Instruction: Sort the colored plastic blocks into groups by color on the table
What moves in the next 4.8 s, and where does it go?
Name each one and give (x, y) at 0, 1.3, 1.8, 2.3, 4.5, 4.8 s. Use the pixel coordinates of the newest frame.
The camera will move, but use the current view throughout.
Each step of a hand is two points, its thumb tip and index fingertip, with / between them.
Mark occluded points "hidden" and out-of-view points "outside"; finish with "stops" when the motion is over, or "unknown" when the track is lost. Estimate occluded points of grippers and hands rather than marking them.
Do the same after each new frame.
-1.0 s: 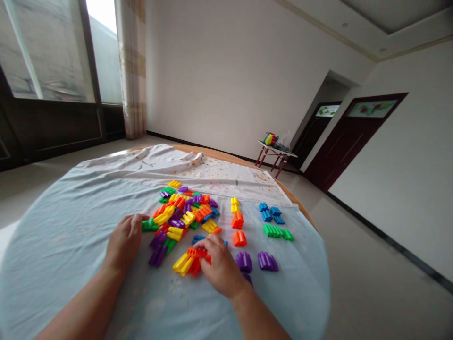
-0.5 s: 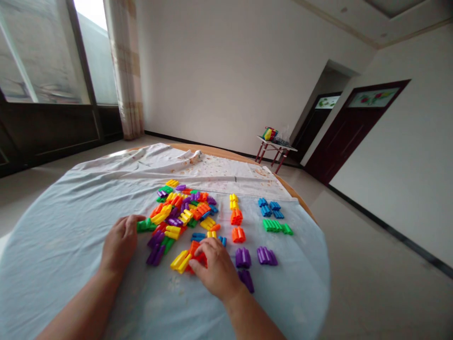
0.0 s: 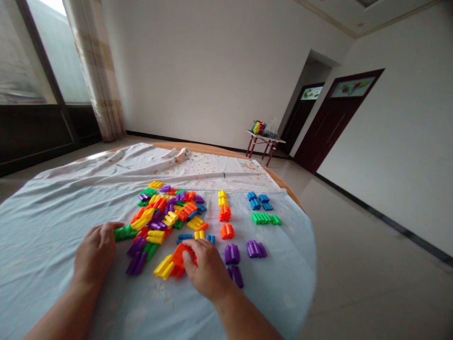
orange plastic block: (183, 254) (219, 226) (238, 214) stops
right hand: (185, 255)/(180, 246) (224, 217)/(221, 216) (236, 209)/(232, 210) (237, 218)/(234, 216) (241, 217)/(234, 204) (240, 219)/(231, 211)

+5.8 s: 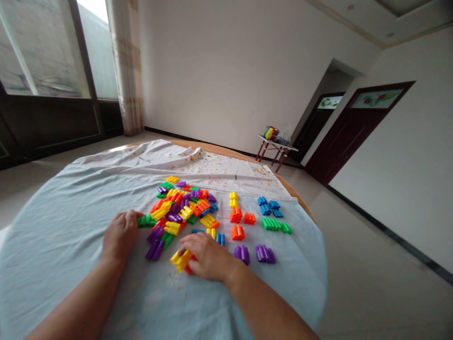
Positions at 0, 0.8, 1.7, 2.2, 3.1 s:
yellow plastic block: (181, 259) (204, 227) (232, 194) (233, 194) (236, 193)
right hand: (187, 264)/(175, 258) (203, 235)/(195, 216) (235, 198)/(227, 189) (219, 203)/(211, 196) (187, 280)/(179, 263)

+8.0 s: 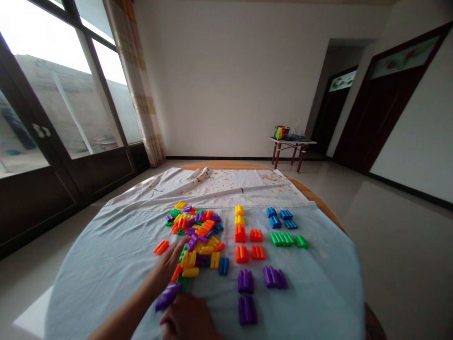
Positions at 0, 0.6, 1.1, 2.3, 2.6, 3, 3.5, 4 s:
yellow plastic block: (189, 260) (189, 260) (189, 260) (202, 274) (198, 304) (199, 307) (241, 211) (241, 214)
left hand: (179, 245)/(188, 240) (163, 244)/(170, 241) (164, 246)/(170, 244) (162, 244)/(170, 244) (162, 243)/(169, 246) (162, 239)/(169, 245) (154, 252)/(155, 248) (155, 251)/(156, 248)
right hand: (165, 330)/(161, 328) (174, 317)/(165, 297) (165, 325)/(167, 294) (206, 285)/(197, 271) (204, 309)/(194, 290) (204, 312)/(189, 301) (246, 217)/(238, 207) (244, 221)/(237, 213)

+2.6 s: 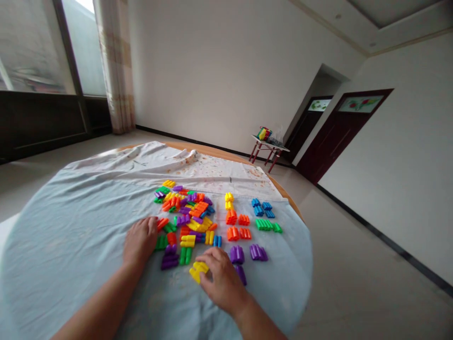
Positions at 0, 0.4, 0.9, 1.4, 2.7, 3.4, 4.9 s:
yellow plastic block: (199, 272) (198, 275) (234, 198) (231, 201) stops
orange plastic block: (199, 210) (199, 210) (199, 210) (199, 210) (197, 217) (201, 217) (247, 229)
left hand: (156, 218)/(159, 222) (154, 214)/(157, 222) (142, 227)/(140, 223) (143, 226)/(141, 224) stops
right hand: (205, 276)/(196, 261) (203, 279)/(189, 270) (238, 203)/(232, 194) (233, 207)/(227, 199) (199, 222)/(189, 217) (198, 223)/(196, 213) (250, 234)/(245, 226)

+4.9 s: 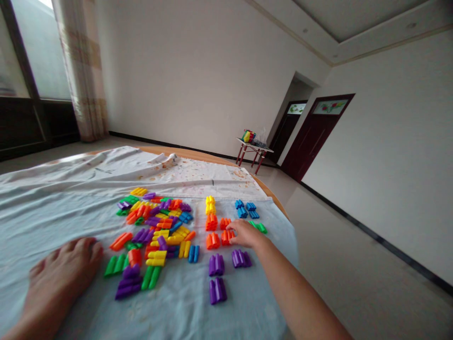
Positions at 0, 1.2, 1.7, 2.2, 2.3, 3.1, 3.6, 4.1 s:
yellow plastic block: (156, 258) (158, 266) (156, 279) (173, 246) (190, 222) (210, 199) stops
purple plastic block: (132, 272) (132, 272) (132, 272) (132, 272) (132, 272) (132, 272) (132, 272) (144, 265)
right hand: (232, 240)/(226, 232) (165, 262)/(163, 253) (162, 283)/(150, 270) (176, 256)/(169, 240) (193, 230)/(187, 218) (214, 199)/(208, 198) (162, 234)/(153, 232) (145, 267)/(134, 262)

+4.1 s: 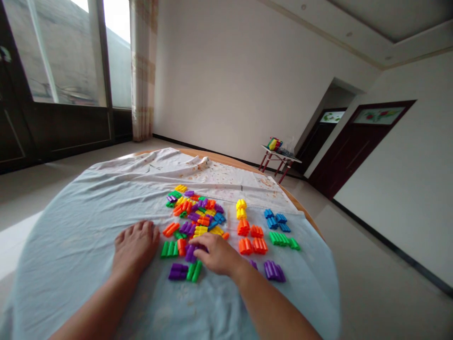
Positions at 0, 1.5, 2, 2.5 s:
purple plastic block: (191, 252) (205, 300) (281, 266) (277, 267)
right hand: (194, 254)/(186, 247) (204, 320)/(197, 288) (289, 275)/(277, 252) (288, 275)/(275, 253)

